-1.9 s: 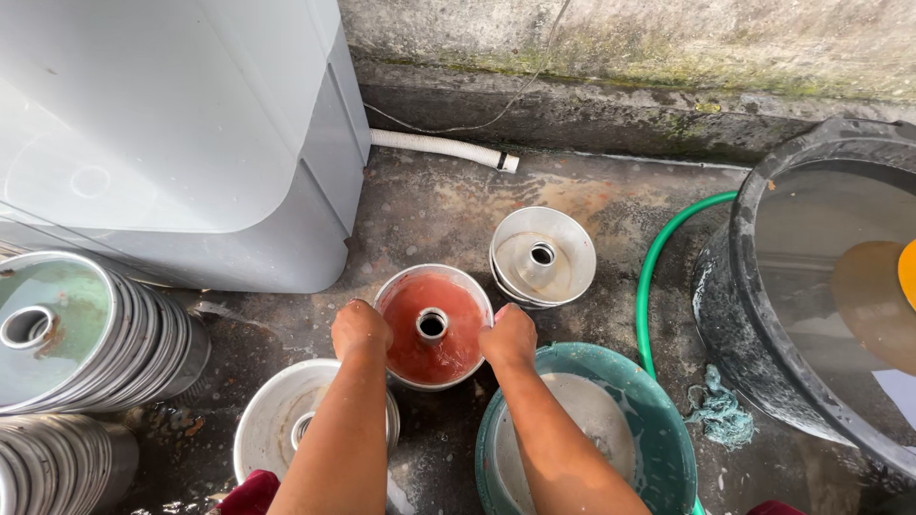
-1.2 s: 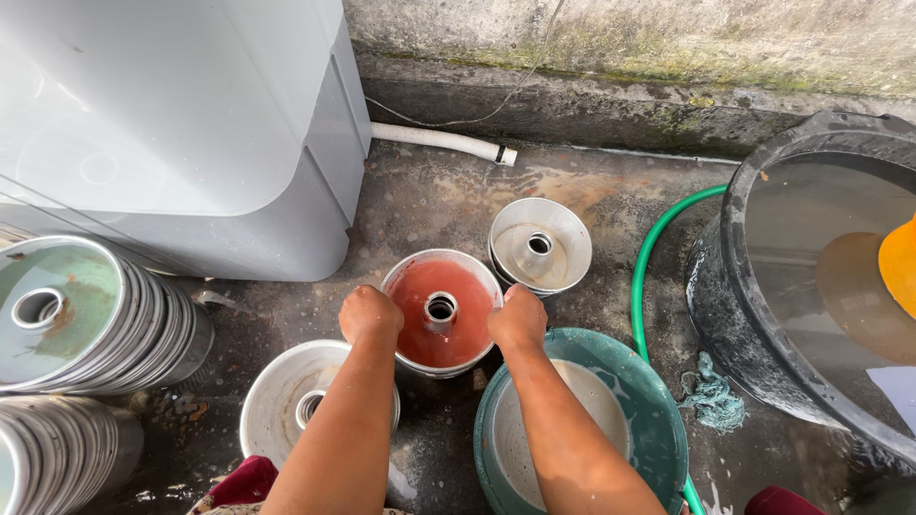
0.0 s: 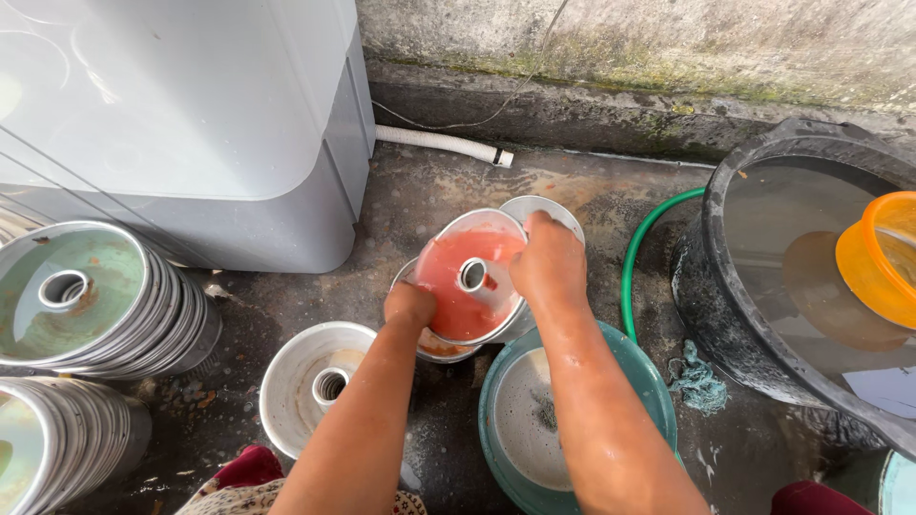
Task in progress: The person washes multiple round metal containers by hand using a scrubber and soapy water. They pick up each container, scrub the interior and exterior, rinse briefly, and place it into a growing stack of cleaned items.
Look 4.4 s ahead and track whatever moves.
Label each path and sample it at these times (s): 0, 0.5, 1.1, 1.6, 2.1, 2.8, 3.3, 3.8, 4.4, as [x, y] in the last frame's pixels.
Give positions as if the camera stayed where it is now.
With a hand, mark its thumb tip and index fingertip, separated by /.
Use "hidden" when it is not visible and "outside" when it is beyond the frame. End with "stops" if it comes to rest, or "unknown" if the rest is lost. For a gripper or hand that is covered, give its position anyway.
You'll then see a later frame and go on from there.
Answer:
aluminium tube cake pan: [471, 276] [462, 249] [447, 270] [475, 280] [468, 275] [540, 273] [533, 276] [536, 265] [545, 260]
aluminium tube cake pan: [485, 283] [514, 245] [489, 258] [516, 283] [523, 266] [600, 256] [600, 257] [608, 253] [626, 246]
left hand: [424, 289]/[411, 289] [514, 255]/[513, 243] [436, 235]/[452, 233] [500, 230]/[495, 233] [489, 207]/[461, 214] [590, 293]/[542, 252] [600, 284]/[532, 235] [597, 277]/[530, 238] [588, 279]/[532, 235]
right hand: [521, 251]/[530, 231] [458, 256]/[458, 241] [470, 322]/[534, 225] [526, 294]/[519, 260] [510, 317]/[565, 205] [588, 302]/[638, 207] [597, 292]/[647, 201] [591, 297]/[646, 199] [614, 295]/[681, 208]

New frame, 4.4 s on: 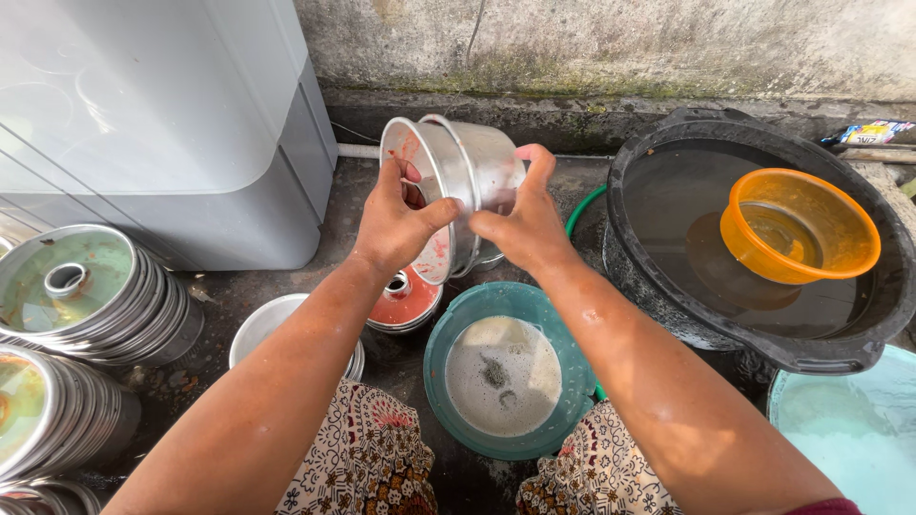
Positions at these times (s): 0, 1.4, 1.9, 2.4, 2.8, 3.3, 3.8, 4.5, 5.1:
aluminium tube cake pan: [426, 199] [379, 233] [364, 236] [350, 239] [361, 247] [367, 234] [372, 254] [360, 272] [360, 272]
aluminium tube cake pan: [482, 183] [578, 67] outside outside [859, 206] [418, 47] [349, 102] [385, 167] [350, 224]
grey-green mesh scrubber: [494, 373] [494, 373] [494, 373] [494, 373] [494, 373] [494, 373] [494, 373] [494, 373] [519, 378]
left hand: [456, 208]/[418, 183] [376, 207]/[362, 204] unknown
right hand: [476, 219]/[519, 153] [683, 136]/[763, 72] outside [911, 488]/[899, 464] [845, 277]/[844, 244] [420, 124]/[424, 110] [377, 147]/[377, 138] [428, 225]/[423, 219] [505, 384]/[511, 363]

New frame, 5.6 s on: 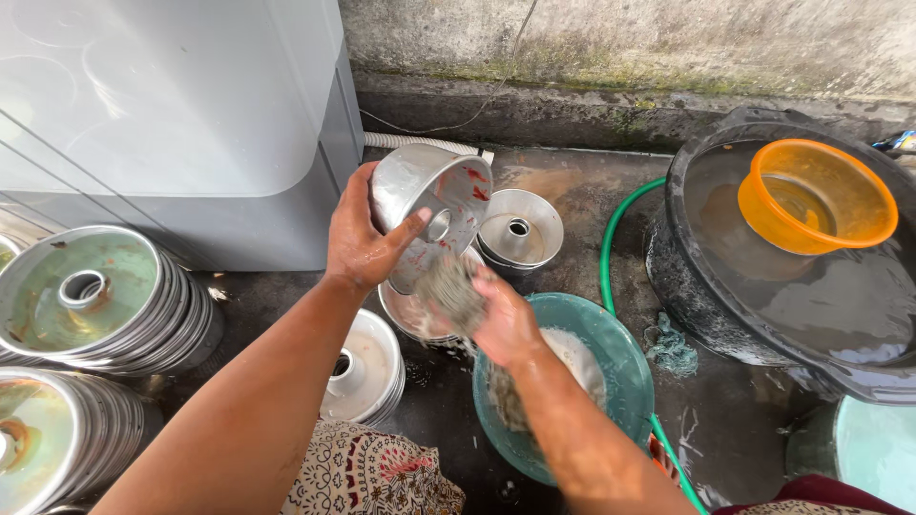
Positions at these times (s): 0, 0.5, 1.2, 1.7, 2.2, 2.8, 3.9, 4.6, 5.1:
aluminium tube cake pan: [429, 213] [435, 233] [426, 206] [452, 242] [417, 235] [453, 268] [431, 279] [507, 262] [491, 243]
grey-green mesh scrubber: [451, 289] [413, 303] [429, 279] [419, 290] [404, 281] [471, 219] [440, 255] hidden hidden
left hand: [429, 213]/[386, 164] [431, 228]/[381, 184] [436, 238]/[370, 179] [428, 232]/[377, 176] [397, 218]/[372, 158] [431, 240]/[423, 200] [436, 226]/[416, 205] [481, 302]/[448, 192] [459, 278]/[422, 206]
right hand: [474, 298]/[459, 277] [406, 314]/[400, 286] [418, 292]/[415, 279] [409, 296]/[406, 277] [439, 309]/[412, 276] [487, 255]/[470, 242] [472, 294]/[461, 275] [470, 234]/[468, 221] [471, 210]/[473, 186]

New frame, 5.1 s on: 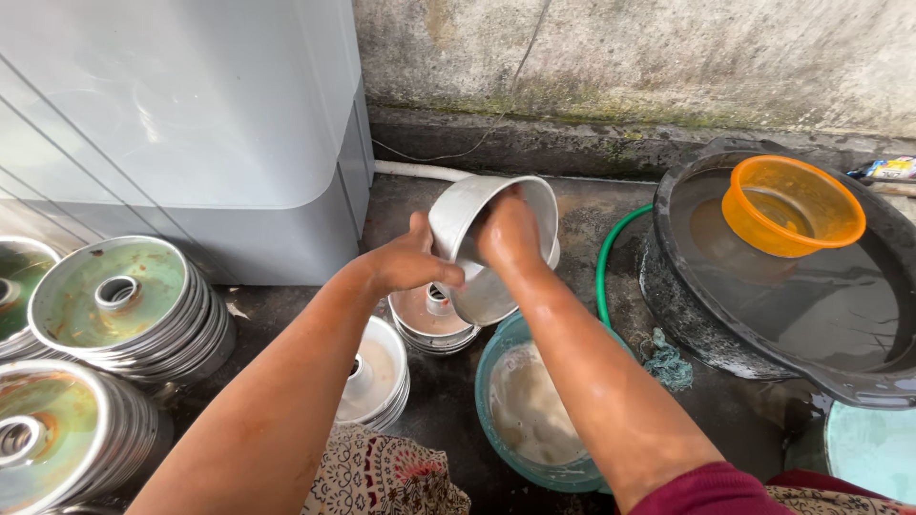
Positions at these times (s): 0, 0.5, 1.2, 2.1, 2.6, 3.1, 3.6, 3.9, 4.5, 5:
aluminium tube cake pan: [434, 302] [434, 302] [434, 302] [434, 302] [434, 302] [434, 302] [434, 302] [434, 302] [434, 302] [465, 270]
aluminium tube cake pan: [492, 246] [465, 218] [494, 255] [442, 268] [452, 298] [473, 300] [451, 219] [462, 238] [485, 273] [565, 249]
grey-green mesh scrubber: hidden [454, 253] [456, 265] [577, 408] [484, 231] [518, 252] [508, 208] [507, 271] [505, 359] [521, 280]
left hand: [464, 275]/[431, 215] [437, 225]/[413, 172] [460, 233]/[430, 205] [421, 235]/[427, 248] [473, 246]/[475, 240] [477, 245]/[471, 257] [467, 215]/[482, 233] [442, 195]/[469, 218] [496, 333]/[496, 328] [430, 314]/[408, 269]
right hand: [474, 220]/[476, 199] [458, 252]/[444, 235] [454, 240]/[423, 235] [555, 435]/[557, 403] [495, 257]/[485, 243] [524, 234]/[509, 233] [504, 196]/[501, 175] [493, 269]/[484, 245] [509, 309]/[500, 326] [529, 250]/[530, 265]

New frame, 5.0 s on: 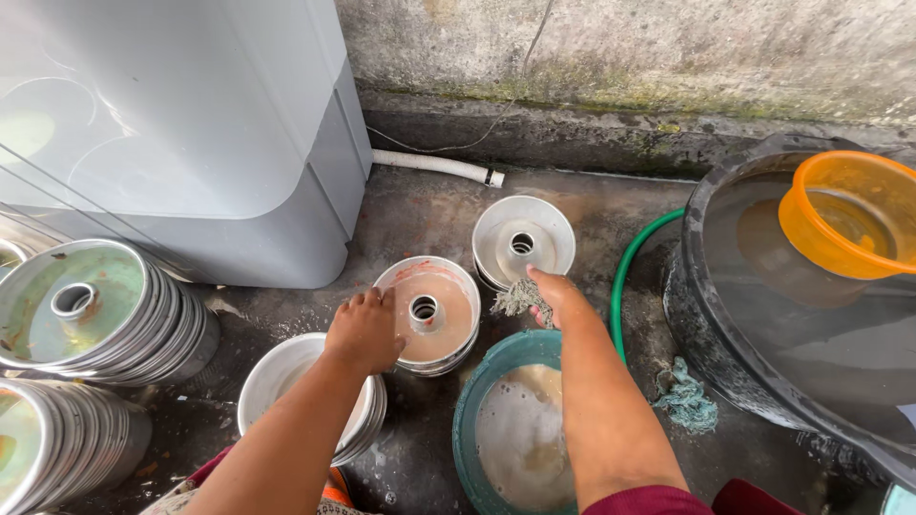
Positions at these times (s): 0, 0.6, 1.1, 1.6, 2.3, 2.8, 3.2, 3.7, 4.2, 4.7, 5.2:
aluminium tube cake pan: [425, 309] [429, 308] [430, 265] [478, 250] [447, 273] [443, 327] [466, 300] [470, 306] [494, 344] [490, 307] [497, 301]
grey-green mesh scrubber: [518, 298] [544, 419] hidden hidden [431, 331] [402, 387] [438, 355] [439, 345] [477, 365] [467, 339] [467, 355]
left hand: [403, 340]/[383, 286] [379, 308]/[369, 294] [430, 294]/[446, 291] [422, 271]/[440, 261] [451, 275]/[375, 185] [438, 310]/[394, 242] [468, 329]/[399, 236] [453, 296]/[404, 219] [465, 330]/[435, 237] [475, 321]/[413, 217] [483, 313]/[420, 220]
right hand: [528, 265]/[530, 281] [526, 458]/[530, 431] [536, 471]/[536, 443] [531, 494]/[536, 452] [434, 305]/[432, 260] [393, 409]/[386, 366] [425, 355]/[422, 330] [453, 370]/[429, 348] [465, 365]/[451, 351] [466, 350]/[464, 339] [456, 361]/[455, 341]

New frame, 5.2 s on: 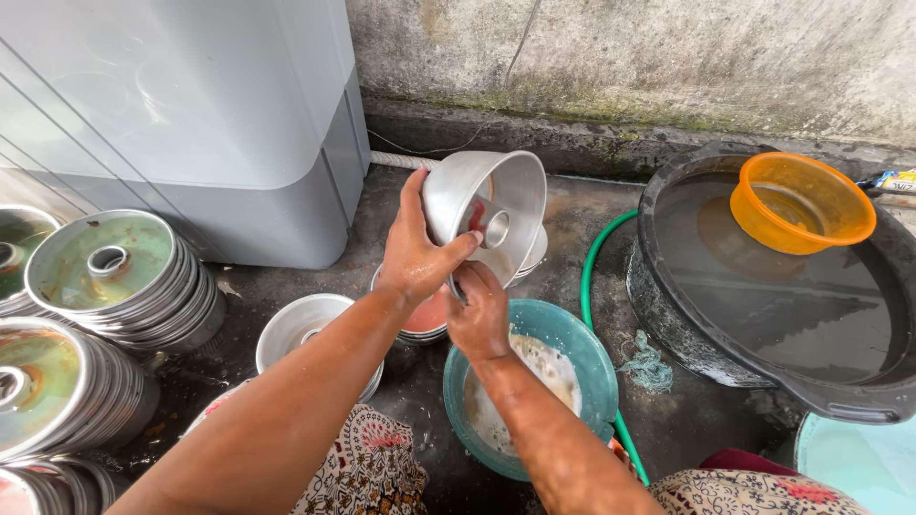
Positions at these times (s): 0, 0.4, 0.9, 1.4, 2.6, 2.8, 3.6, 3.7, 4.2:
aluminium tube cake pan: [485, 222] [480, 245] [416, 270] [415, 264] [477, 322] [472, 327] [505, 291] [500, 287] [491, 290]
grey-green mesh scrubber: [459, 288] [464, 304] [469, 322] [473, 338] [488, 291] hidden hidden hidden hidden
left hand: [474, 240]/[426, 171] [473, 278]/[432, 201] [403, 259]/[381, 212] [423, 252]/[380, 211] [468, 313]/[449, 261] [467, 308]/[448, 268] [480, 321]/[459, 259] [484, 319]/[451, 266] [471, 314]/[436, 266]
right hand: [450, 294]/[450, 274] [454, 313]/[451, 296] [537, 377]/[521, 363] [487, 322]/[470, 316] [471, 290]/[470, 279] [445, 297]/[451, 273] [495, 259]/[496, 251] [485, 259]/[488, 247] [464, 267]/[468, 251]

